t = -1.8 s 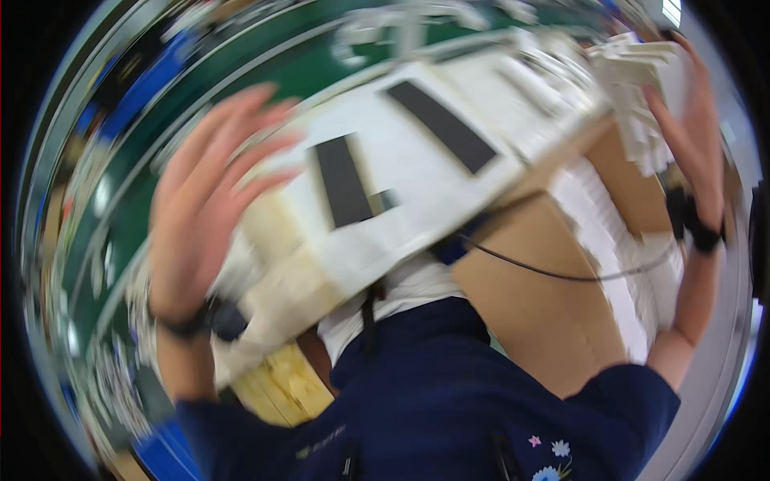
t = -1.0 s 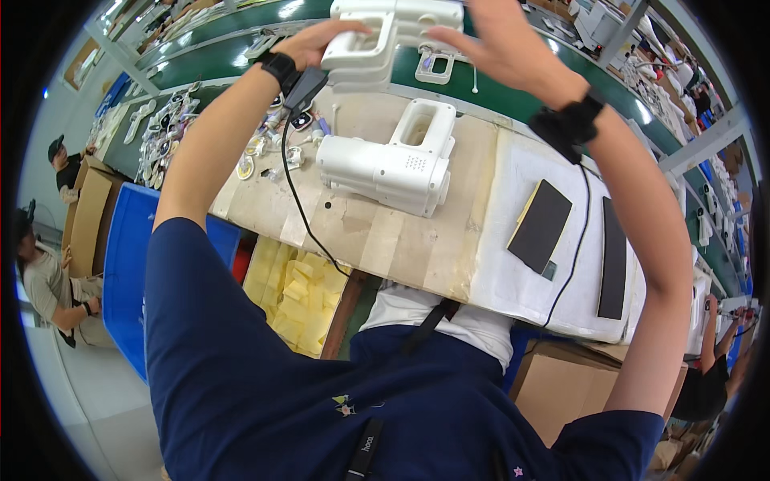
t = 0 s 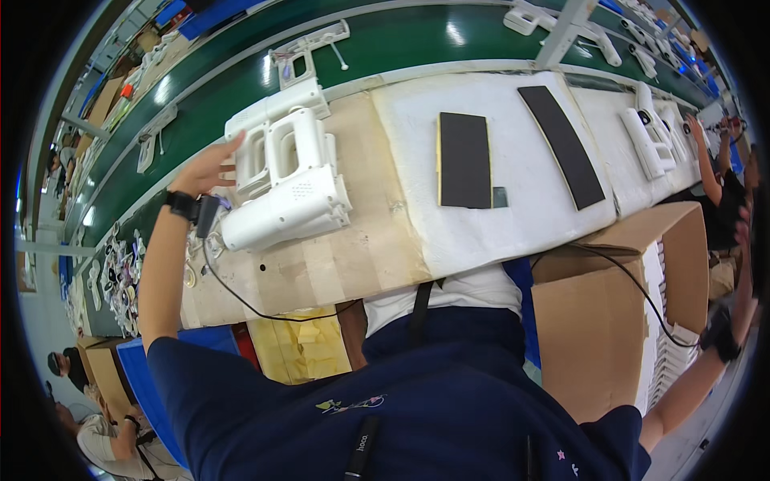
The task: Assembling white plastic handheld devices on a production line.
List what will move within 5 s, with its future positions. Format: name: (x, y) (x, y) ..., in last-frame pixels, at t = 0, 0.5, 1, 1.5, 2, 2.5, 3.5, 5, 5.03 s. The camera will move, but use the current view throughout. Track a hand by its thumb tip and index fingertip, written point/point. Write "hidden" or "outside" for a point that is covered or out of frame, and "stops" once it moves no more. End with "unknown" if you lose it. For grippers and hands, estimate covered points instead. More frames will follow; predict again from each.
black foam sheet with yellow backing: (464, 160) (465, 162) (475, 147) (472, 124) (456, 119) (438, 106) (419, 102) stops
small black foam pad: hidden hidden hidden hidden hidden (378, 23) (317, 25) stops
small black foam pad: hidden hidden hidden hidden hidden (429, 68) (398, 71) (356, 49) (357, 49)
small black foam pad: hidden hidden hidden hidden hidden (409, 82) (384, 90) stops
left hand: (239, 133)/(240, 143) (248, 127)/(319, 89) (479, 124)/(465, 113) (478, 108)/(475, 100) (460, 102)/(458, 100) (435, 90)/(432, 88) (412, 88)/(412, 87) stops
right hand: (743, 215)/(739, 196) (476, 138)/(471, 110) (484, 124)/(466, 85) (472, 83)/(472, 92) (449, 81)/(446, 84) (404, 30)/(394, 23) (402, 64)/(402, 71) (381, 47)/(355, 55) (382, 47)/(355, 55)

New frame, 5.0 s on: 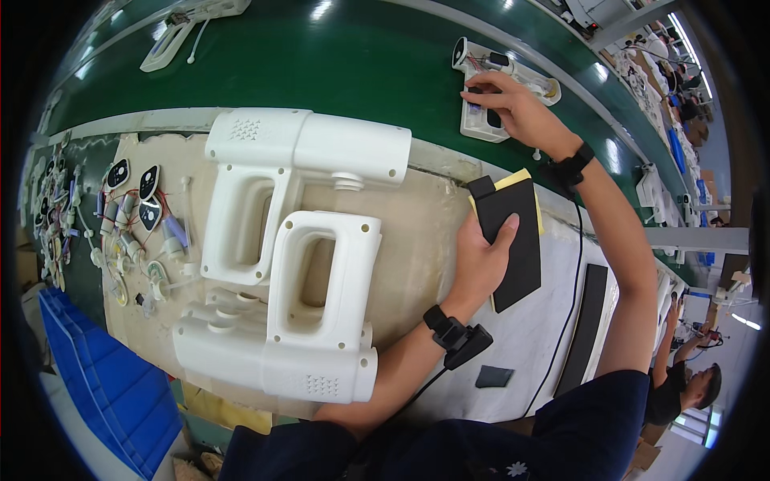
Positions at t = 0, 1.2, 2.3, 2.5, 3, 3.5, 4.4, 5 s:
black foam sheet with yellow backing: (510, 240) (509, 244) (512, 245) (510, 246) (507, 244) (508, 244) (520, 271) (516, 294)
white casing half: (285, 165) (536, 86) (531, 101) (539, 100) (536, 107) (534, 112) (568, 119) (568, 119)
small black foam pad: (474, 90) (503, 108) hidden hidden hidden hidden hidden hidden
small black foam pad: (481, 188) (479, 187) (480, 190) (480, 190) (476, 190) (474, 191) (522, 199) (538, 230)
left hand: (516, 216)/(509, 206) (513, 217)/(507, 209) (515, 221)/(508, 212) (515, 222)/(509, 213) (511, 222)/(505, 217) (510, 225)/(503, 216) (535, 238)/(532, 218) (540, 268)/(543, 247)
right hand: (501, 109)/(466, 97) (562, 89)/(558, 55) (561, 109)/(552, 77) (564, 110)/(558, 76) (565, 109)/(555, 86) (552, 83)/(553, 82) (640, 248)/(629, 233) (587, 195)/(579, 185)

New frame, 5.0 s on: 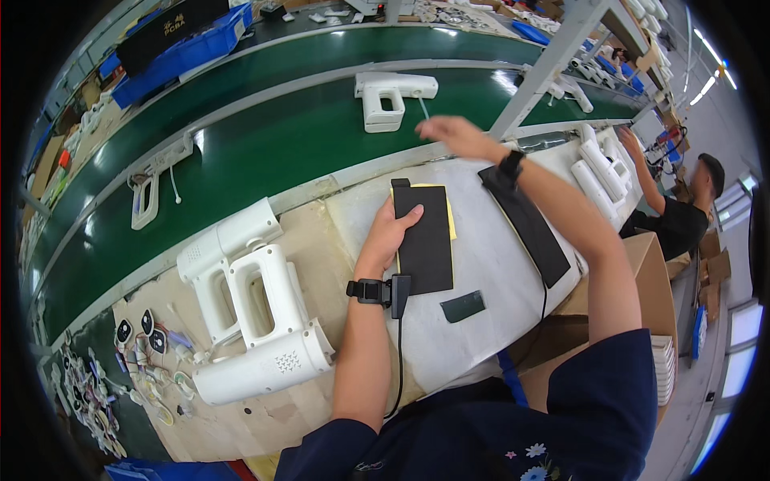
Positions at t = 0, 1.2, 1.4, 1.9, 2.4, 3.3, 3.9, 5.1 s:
small black foam pad: (401, 184) hidden hidden hidden hidden hidden hidden (427, 148)
right hand: (425, 131)/(420, 130) (389, 195)/(380, 188) (396, 187)/(388, 189) (390, 190)/(382, 185) (396, 187)/(391, 178) (398, 182)/(407, 176) (392, 181)/(389, 177) (421, 152)/(409, 147)

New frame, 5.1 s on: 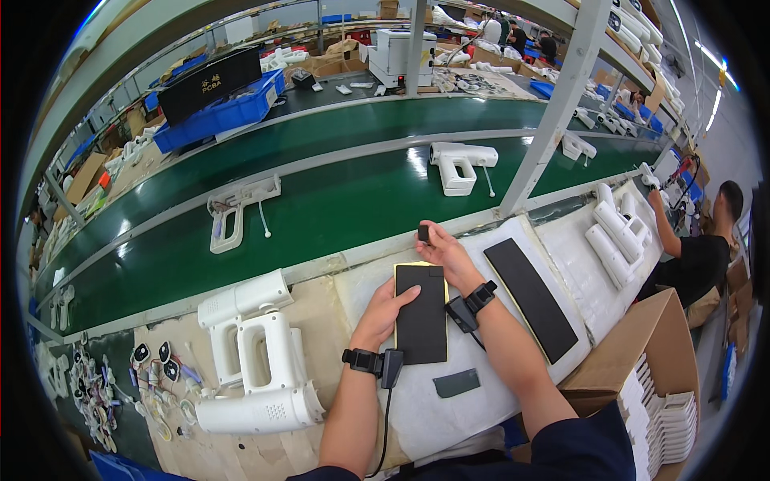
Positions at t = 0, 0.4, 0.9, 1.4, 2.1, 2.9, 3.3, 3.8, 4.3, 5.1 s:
black foam sheet with yellow backing: (421, 313) (422, 312) (424, 307) (426, 308) (400, 286) stops
small black foam pad: (423, 232) (410, 233) (304, 205) (237, 189) (231, 205) stops
small black foam pad: hidden hidden hidden hidden hidden (323, 187) (261, 204) (276, 205) stops
left hand: (418, 287)/(419, 275) (422, 286)/(427, 274) (423, 280)/(427, 268) (420, 277)/(425, 269) (391, 265)/(388, 256) (388, 267)/(381, 261) (390, 269)/(380, 262) (390, 270)/(381, 263) (390, 270)/(382, 263) (387, 270)/(374, 261)
right hand: (431, 230)/(421, 225) (435, 231)/(427, 219) (341, 177)/(328, 164) (261, 182)/(257, 177) (355, 220)/(352, 218) (325, 193)/(317, 190) (263, 201)/(251, 203) (282, 176)/(272, 177) (340, 172)/(318, 173) (263, 272)/(247, 261)

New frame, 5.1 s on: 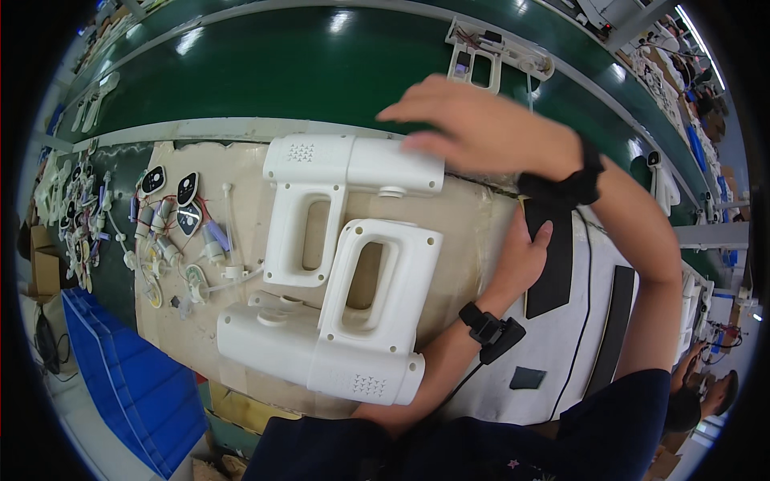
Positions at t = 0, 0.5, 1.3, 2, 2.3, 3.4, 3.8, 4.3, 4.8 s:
black foam sheet with yellow backing: (549, 255) (548, 253) (545, 254) (549, 257) (541, 256) (550, 263) (552, 283) stops
white casing half: (334, 178) (476, 25) (507, 62) (518, 71) (514, 81) (550, 104) (591, 131) (553, 140) (551, 146)
white device body with wiring and tube: (491, 52) (491, 52) (491, 52) (491, 52) (557, 91) (573, 110) (637, 164) (612, 182) (597, 183)
left hand: (546, 223)/(534, 199) (548, 224)/(540, 205) (544, 224)/(534, 206) (551, 228)/(542, 206) (547, 226)/(538, 205) (555, 233)/(539, 202) (561, 230)/(556, 220) (561, 223)/(543, 211) (558, 224)/(547, 220)
right hand: (417, 140)/(394, 108) (514, 43)/(506, 8) (534, 62)/(524, 37) (542, 53)/(542, 52) (538, 58)/(539, 64) (561, 95)/(555, 97) (605, 133)/(587, 138) (617, 154)/(591, 138) (621, 156)/(597, 142)

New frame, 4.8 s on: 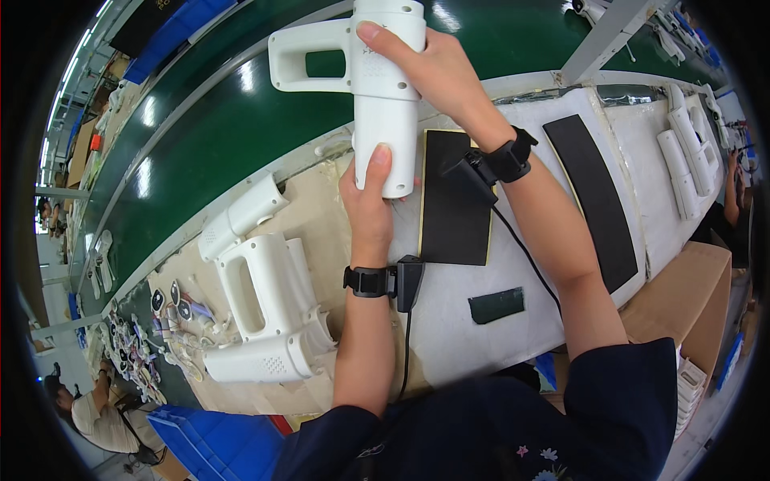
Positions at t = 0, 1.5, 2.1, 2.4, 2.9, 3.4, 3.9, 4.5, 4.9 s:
white casing half: (373, 78) (427, 36) (436, 20) (436, 20) (436, 20) (436, 20) (436, 20) (436, 20) hidden
white device body with wiring and tube: (373, 83) (428, 43) (437, 27) (437, 27) (437, 27) (437, 27) (437, 27) (437, 27) hidden
stack of white casing halves: hidden hidden hidden hidden (679, 385) (682, 364) (679, 354) (711, 342) hidden
left hand: (384, 146)/(398, 145) (362, 142)/(378, 136) (362, 135)/(373, 129) (365, 121)/(374, 113) (356, 121)/(366, 114) (342, 124)/(349, 116) (343, 123)/(351, 113) (497, 198)/(489, 127) unknown
right hand: (368, 39)/(380, 42) (497, 29)/(492, 36) unknown

